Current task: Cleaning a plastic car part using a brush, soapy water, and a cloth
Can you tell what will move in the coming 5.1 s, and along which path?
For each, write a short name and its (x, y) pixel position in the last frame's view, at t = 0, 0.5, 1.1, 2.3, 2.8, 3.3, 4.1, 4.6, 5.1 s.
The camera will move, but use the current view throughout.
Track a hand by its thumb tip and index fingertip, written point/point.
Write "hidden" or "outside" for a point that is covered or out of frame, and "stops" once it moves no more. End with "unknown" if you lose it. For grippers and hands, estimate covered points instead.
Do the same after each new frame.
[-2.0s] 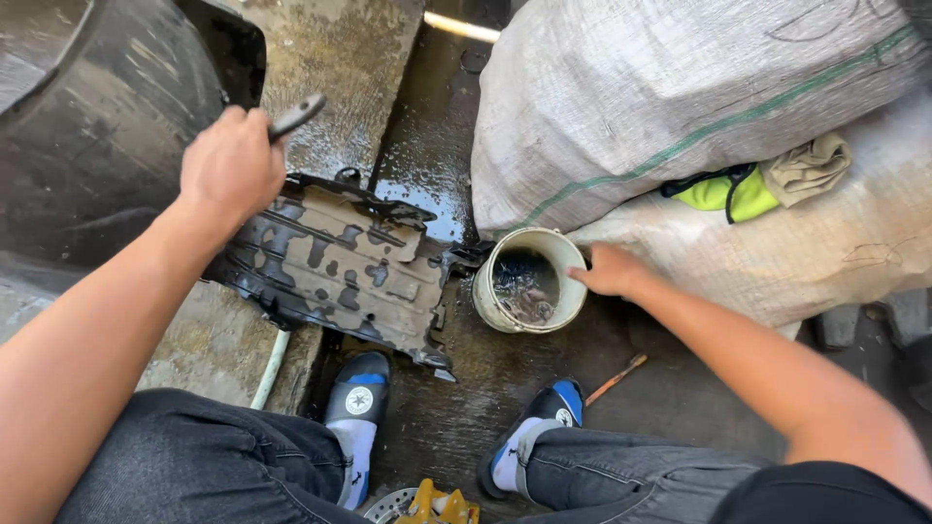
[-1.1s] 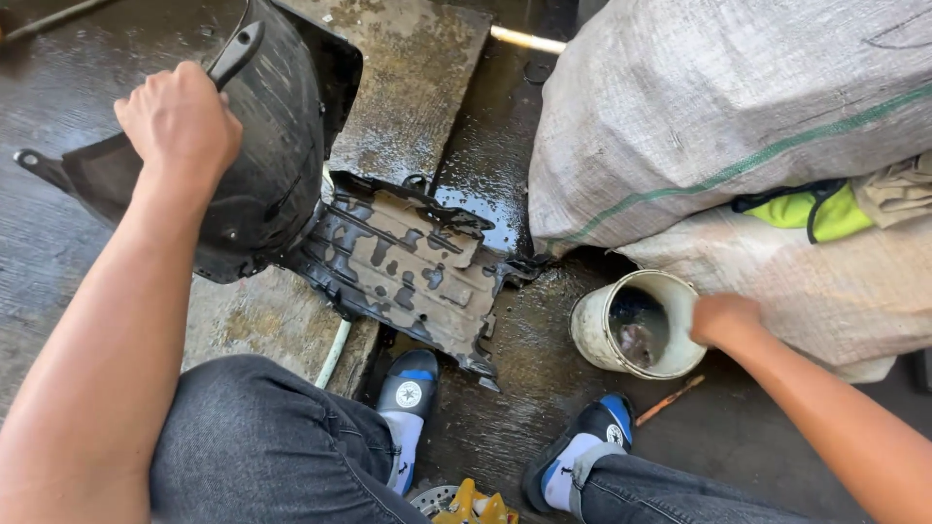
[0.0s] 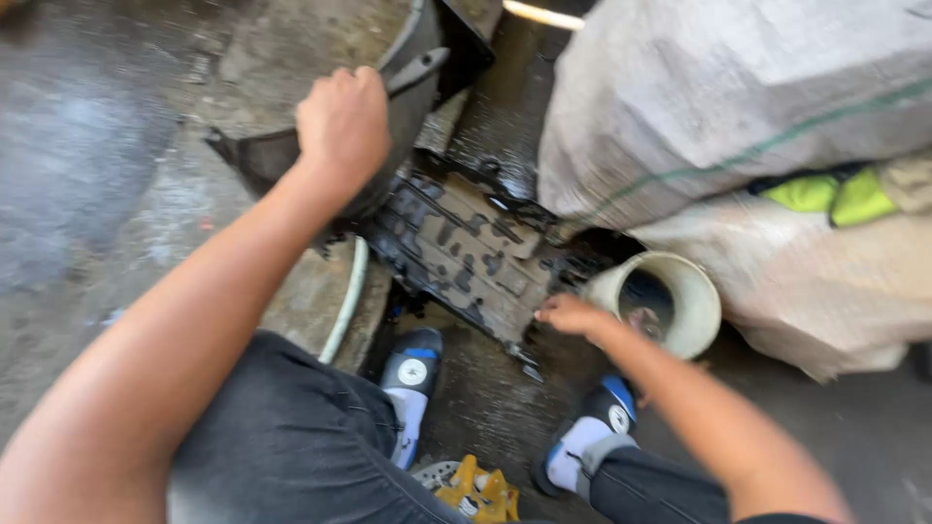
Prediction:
black plastic vehicle panel: (390, 201) (410, 190) (400, 198) hidden hidden (379, 222) (383, 214) (398, 218) (385, 212)
blue chenille cloth: hidden (638, 304) (644, 327) (669, 308) (670, 311) (646, 343) (538, 222) (391, 284) (416, 261)
left hand: (358, 111)/(356, 98) (345, 112)/(337, 105) (355, 106)/(354, 94) unknown
right hand: (543, 314)/(552, 313) (642, 318)/(659, 296) (627, 306)/(628, 315) (659, 305)/(659, 309) (663, 293)/(655, 304) (625, 311)/(613, 338) (556, 217)/(529, 198) (379, 275)/(383, 235) (423, 277)/(430, 254)

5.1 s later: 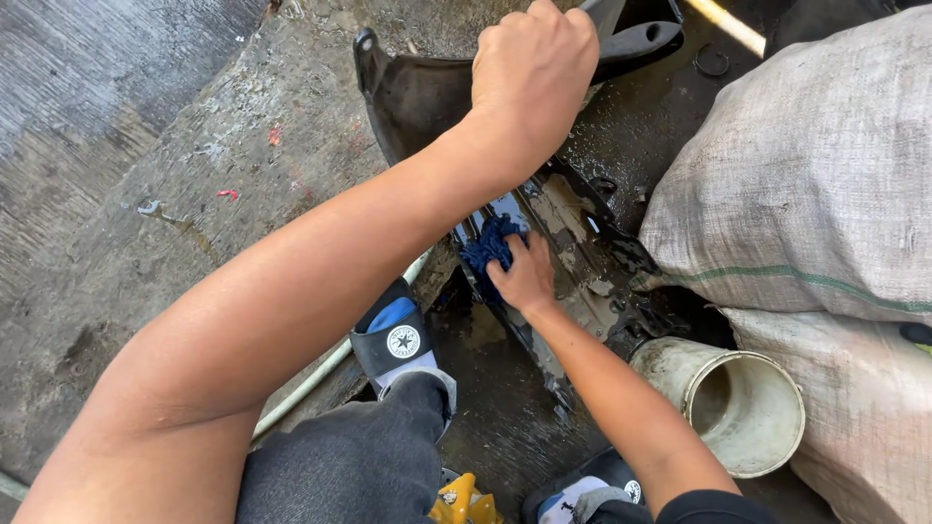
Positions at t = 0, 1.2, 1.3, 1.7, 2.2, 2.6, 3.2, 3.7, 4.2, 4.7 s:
black plastic vehicle panel: (527, 196) (533, 189) (533, 189) (536, 188) (528, 179) (506, 196) (512, 199) (508, 206) (531, 194) (528, 196)
black-handled brush: (635, 44) (631, 42) (632, 44) (638, 50) (627, 44) (627, 44) (630, 48) (631, 54) (622, 64) (631, 67)
blue chenille cloth: (492, 245) (490, 262) (489, 265) (491, 262) (488, 243) (501, 243) (522, 239) (519, 240) (545, 250) (535, 245)
left hand: (545, 50)/(547, 46) (538, 49)/(543, 52) (535, 53)/(542, 52) (551, 56)/(552, 55) (543, 61)/(544, 49) (543, 51)/(542, 51) (543, 54)/(544, 51) (543, 53)/(545, 57) (531, 68)/(538, 67) (542, 66)/(548, 67)
right hand: (495, 264)/(508, 242) (471, 243)/(452, 212) (458, 228)/(453, 199) (486, 254)/(453, 218) (482, 257)/(472, 226) (498, 205)/(502, 180) (517, 191)/(525, 160) (507, 183)/(510, 165) (555, 238)/(559, 216) (537, 255)/(551, 209)

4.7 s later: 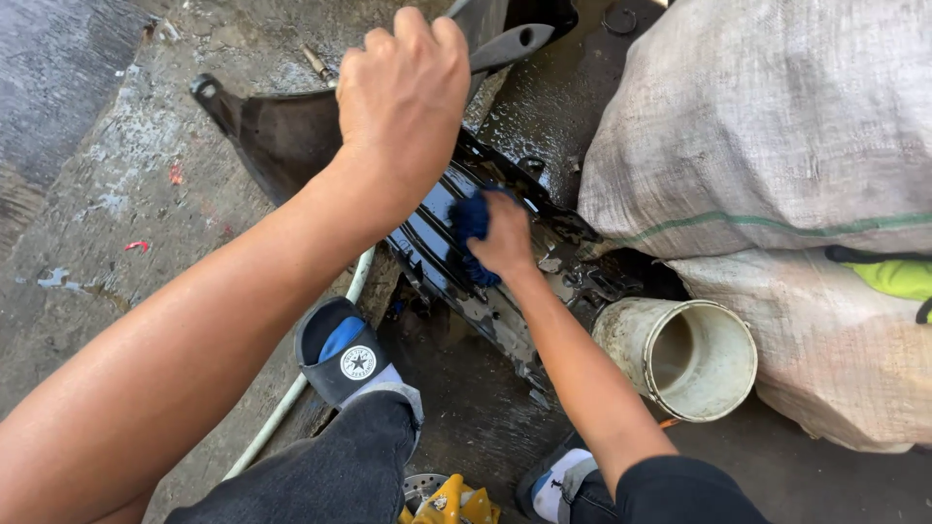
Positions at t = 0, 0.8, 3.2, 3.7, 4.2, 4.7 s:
black plastic vehicle panel: (434, 201) (450, 184) hidden (447, 222) (444, 211) (441, 200)
black-handled brush: (508, 47) (505, 65) hidden hidden hidden hidden
blue chenille cloth: (476, 233) (419, 227) (531, 340) (521, 332) (541, 323) (540, 317)
right hand: (480, 243)/(485, 193) (393, 238)/(402, 206) (533, 363)/(530, 345) (517, 324)/(520, 298) (549, 305)/(558, 287) (547, 306)/(542, 281)

